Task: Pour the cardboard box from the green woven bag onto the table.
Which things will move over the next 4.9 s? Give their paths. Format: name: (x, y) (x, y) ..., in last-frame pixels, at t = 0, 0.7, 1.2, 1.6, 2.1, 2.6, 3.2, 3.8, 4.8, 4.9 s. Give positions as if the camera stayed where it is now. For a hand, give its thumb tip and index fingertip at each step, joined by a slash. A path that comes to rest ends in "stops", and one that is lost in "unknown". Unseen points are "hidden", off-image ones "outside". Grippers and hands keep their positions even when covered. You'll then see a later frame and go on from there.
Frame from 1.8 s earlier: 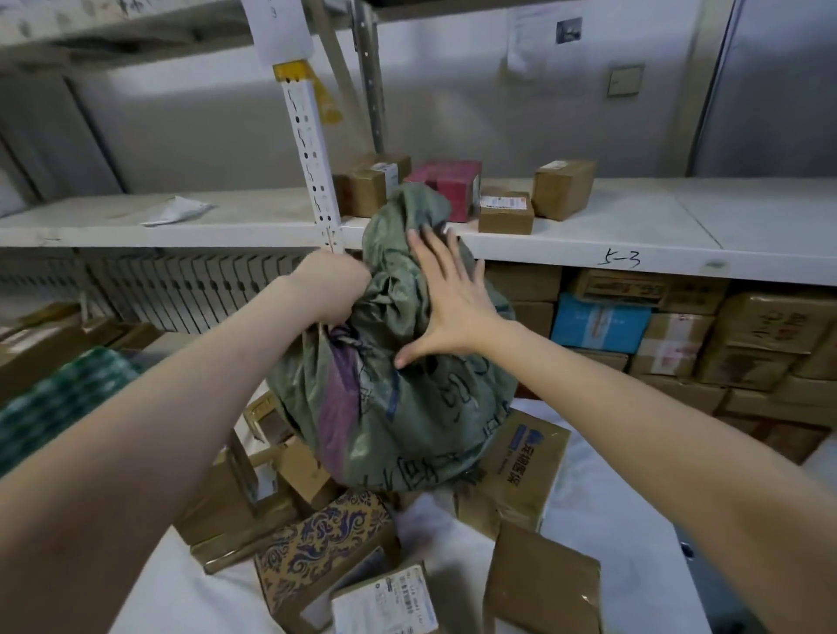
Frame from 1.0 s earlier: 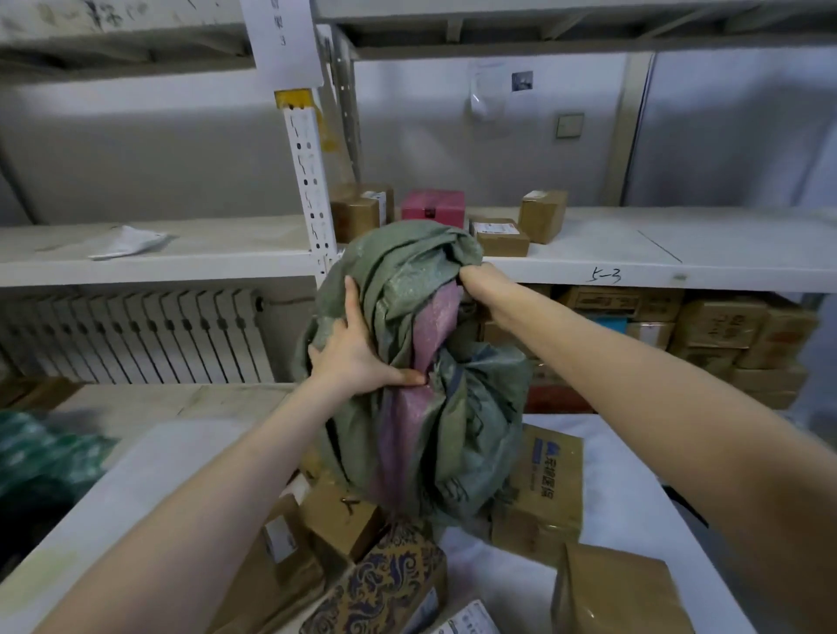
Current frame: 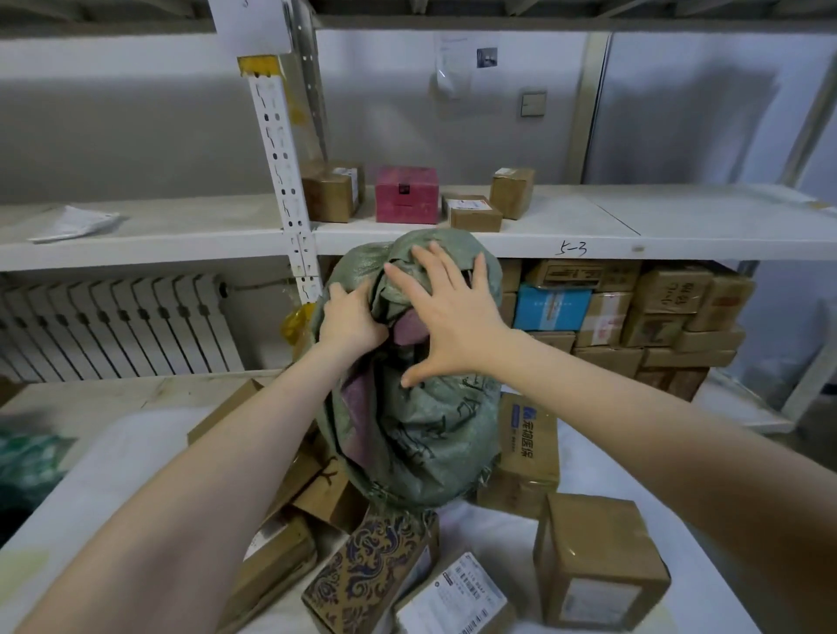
green woven bag: (412, 370) (413, 367) (460, 341) (479, 292) (454, 310) (441, 354) (241, 284) (119, 246) (76, 360) (105, 380)
left hand: (387, 330)/(377, 281) (425, 356)/(340, 325) (473, 376)/(391, 301) (478, 305)/(422, 257) (421, 303)/(410, 288) (437, 322)/(414, 283) (209, 270)/(215, 334) (115, 262)/(40, 256) (79, 400)/(57, 375) (83, 404)/(95, 387)
right hand: (404, 375)/(390, 258) (458, 324)/(478, 303) (500, 301)/(502, 293) (507, 258)/(489, 263) (515, 348)/(564, 198) (484, 325)/(477, 229) (313, 282)/(354, 215) (153, 265)/(210, 276) (112, 399)/(128, 365) (115, 409)/(121, 354)

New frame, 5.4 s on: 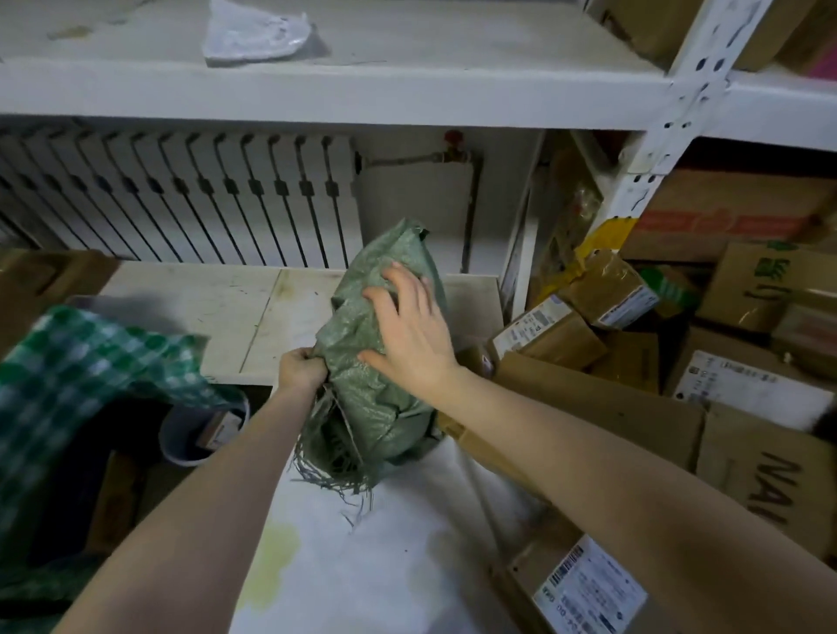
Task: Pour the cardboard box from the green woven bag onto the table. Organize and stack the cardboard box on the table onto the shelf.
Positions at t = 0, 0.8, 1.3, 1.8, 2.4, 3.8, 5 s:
green woven bag: (373, 359) (373, 416) (370, 391) (366, 380) (361, 379) (359, 391) (359, 391)
left hand: (312, 369)/(323, 361) (400, 450)/(362, 402) (366, 432)/(350, 365) (356, 419)/(344, 353) (380, 445)/(368, 384) outside outside
right hand: (363, 357)/(374, 289) (358, 402)/(384, 370) (390, 371)/(393, 374) (421, 350)/(412, 341) (456, 414)/(434, 409) outside outside

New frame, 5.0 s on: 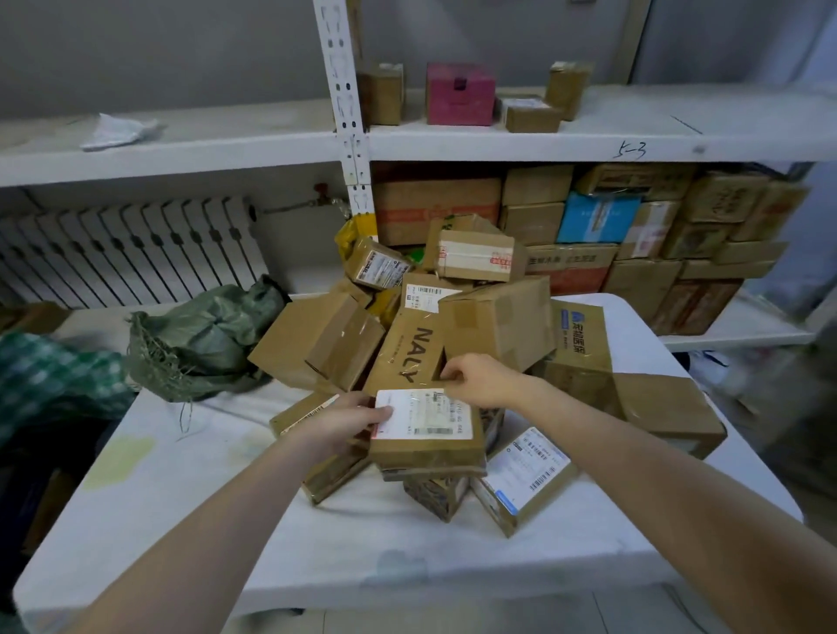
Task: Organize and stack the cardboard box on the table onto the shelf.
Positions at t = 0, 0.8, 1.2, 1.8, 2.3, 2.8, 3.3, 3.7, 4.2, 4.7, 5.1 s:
flat cardboard box with purple-printed tape: (426, 431) (440, 456) (440, 456) (440, 456) (440, 456) (440, 456) hidden hidden hidden hidden hidden
plain cardboard box with blue-cornered label: (497, 327) (492, 331) (502, 331) (528, 317) (580, 272) (616, 233) (616, 253) (631, 257) (629, 228) (642, 276) (622, 280)
left hand: (399, 406)/(385, 405) (483, 303)/(426, 284) (512, 319)/(450, 291) (580, 268)/(468, 288) (598, 260)/(547, 302) (630, 229)/(571, 234) (645, 206)/(547, 211) (637, 256)/(572, 202) (653, 246)/(592, 210) (665, 289)/(638, 264) (630, 292)/(614, 281)
right hand: (441, 389)/(438, 385) (530, 323)/(549, 332) (514, 347)/(518, 363) (583, 318)/(579, 325) (644, 248)/(620, 290) (645, 247)/(667, 221) (638, 274)/(656, 209) (647, 273)/(626, 211) (676, 226)/(699, 198) (663, 268)/(658, 259) (644, 289)/(644, 278)

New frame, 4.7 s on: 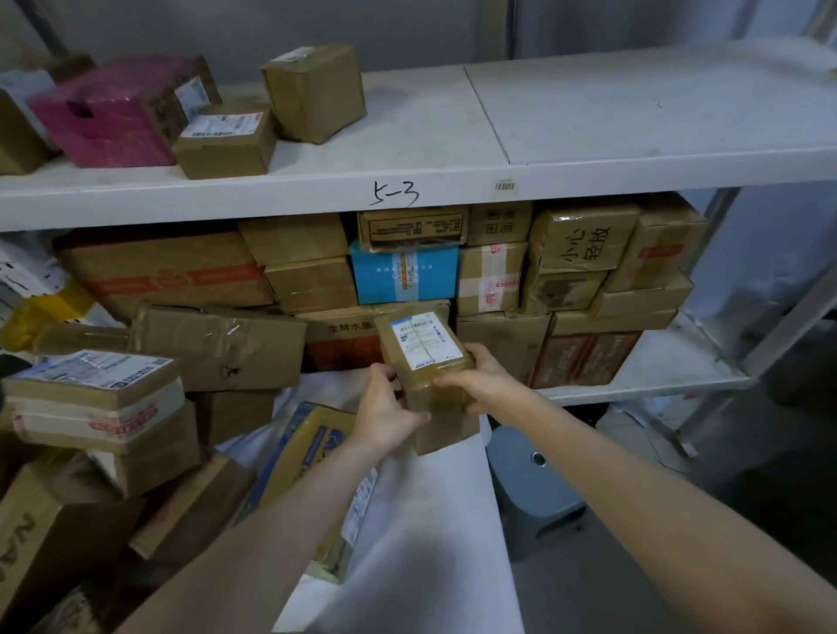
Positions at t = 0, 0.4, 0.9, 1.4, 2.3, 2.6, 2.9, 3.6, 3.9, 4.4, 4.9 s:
plain cardboard box with blue-cornered label: (429, 376) (427, 366) (424, 369) (407, 367) stops
long cardboard box with green lettering: (220, 348) (220, 348) (220, 348) (244, 350) (210, 310) (234, 314) (269, 327) (254, 344) (245, 354) (269, 413) (428, 513)
small cardboard box with white and red tape: (96, 399) (96, 399) (96, 399) (96, 399) (83, 398) (94, 386) (105, 375) (62, 405) stops
left hand: (433, 415)/(402, 372) (413, 400)/(397, 380) (377, 392)/(375, 369) (190, 343)/(190, 313) (111, 410)/(91, 369) (119, 401)/(106, 364) (105, 400)/(109, 357) (124, 415)/(61, 382) (119, 344)/(153, 352) (200, 377)/(235, 374) (358, 452)/(361, 454)
right hand: (433, 381)/(456, 348) (434, 394)/(453, 366) (421, 380)/(443, 338) (275, 386)/(277, 322) (208, 378)/(236, 285) (218, 362)/(263, 267) (254, 341)/(298, 302) (279, 341)/(263, 361) (286, 343)/(257, 366) (249, 411)/(288, 405) (418, 514)/(434, 488)

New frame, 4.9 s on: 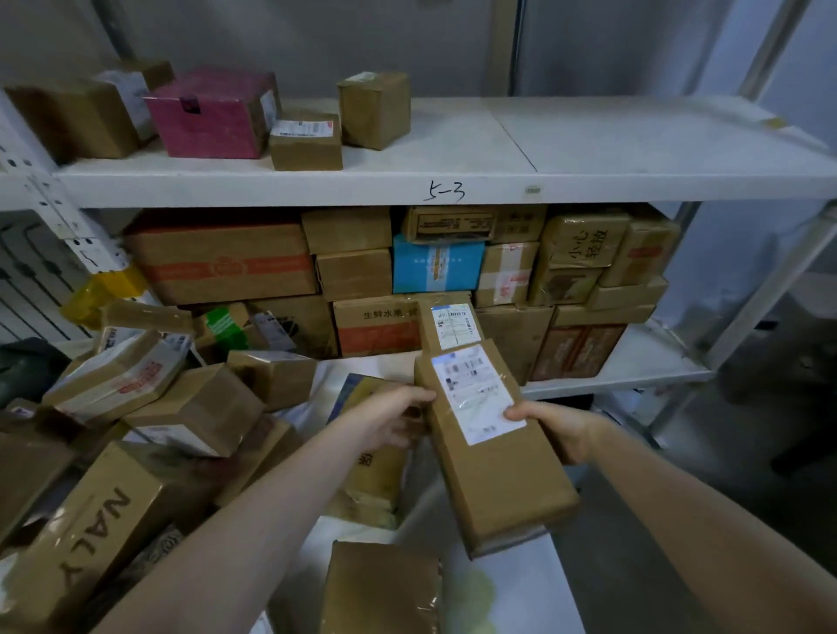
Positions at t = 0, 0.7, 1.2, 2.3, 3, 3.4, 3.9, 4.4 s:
long cardboard box with green lettering: (494, 444) (482, 460) (482, 450) stops
cardboard box with blue logo and stripe: (370, 457) (370, 457) (370, 446) (371, 357) (401, 355) (404, 355) (404, 346) (404, 346)
small cardboard box with large white label: (196, 412) (196, 412) (196, 412) (196, 412) (196, 412) (196, 412) (235, 410) (201, 404)
left hand: (437, 394)/(434, 400) (422, 412)/(415, 397) (411, 459)/(340, 405) (348, 347)/(358, 362) (384, 354)/(386, 348) (387, 349)/(372, 348) (229, 378)/(190, 345) (149, 412)/(170, 382)
right hand: (502, 430)/(492, 430) (476, 423)/(493, 386) (431, 420)/(423, 399) (424, 334)/(432, 320) (462, 347)/(482, 342) (457, 342)/(480, 323) (308, 409)/(301, 395) (181, 443)/(221, 348)

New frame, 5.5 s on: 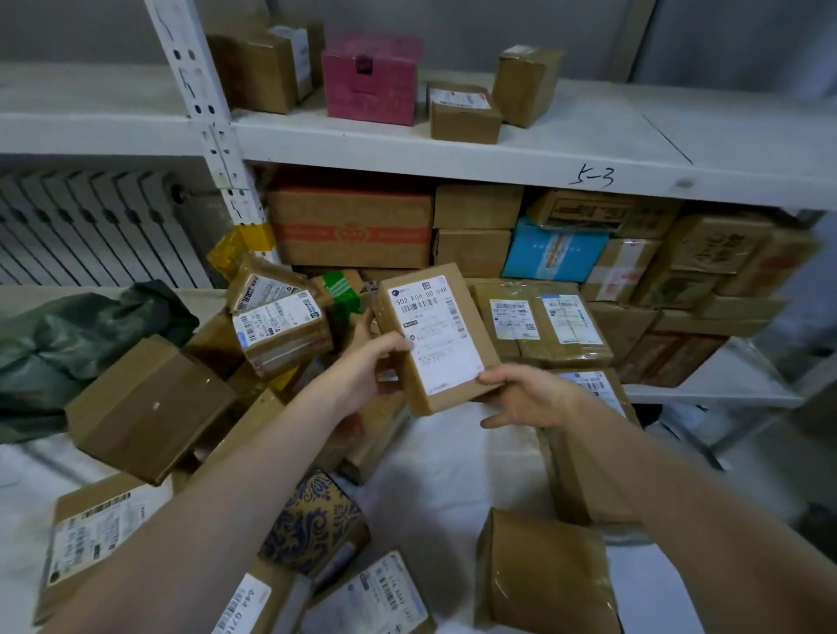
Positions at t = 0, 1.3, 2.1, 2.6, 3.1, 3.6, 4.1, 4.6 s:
small cardboard box with large white label: (435, 337) (447, 349) (455, 341) stops
small cardboard box with barcode label: (397, 334) (397, 334) (398, 314) (413, 306) (434, 310) (438, 336) (410, 311) (408, 326)
left hand: (415, 349)/(386, 307) (441, 340)/(440, 339) (411, 334)/(422, 288) (410, 334)/(404, 279) (432, 367)/(439, 306) (424, 331)/(423, 338) (415, 307)/(384, 302) (398, 318)/(378, 318)
right hand: (477, 383)/(460, 368) (515, 338)/(507, 328) (466, 381)/(451, 340) (462, 357)/(455, 345) (448, 287)/(444, 313) (451, 318)/(443, 323) (466, 313)/(458, 304) (424, 318)/(431, 302)

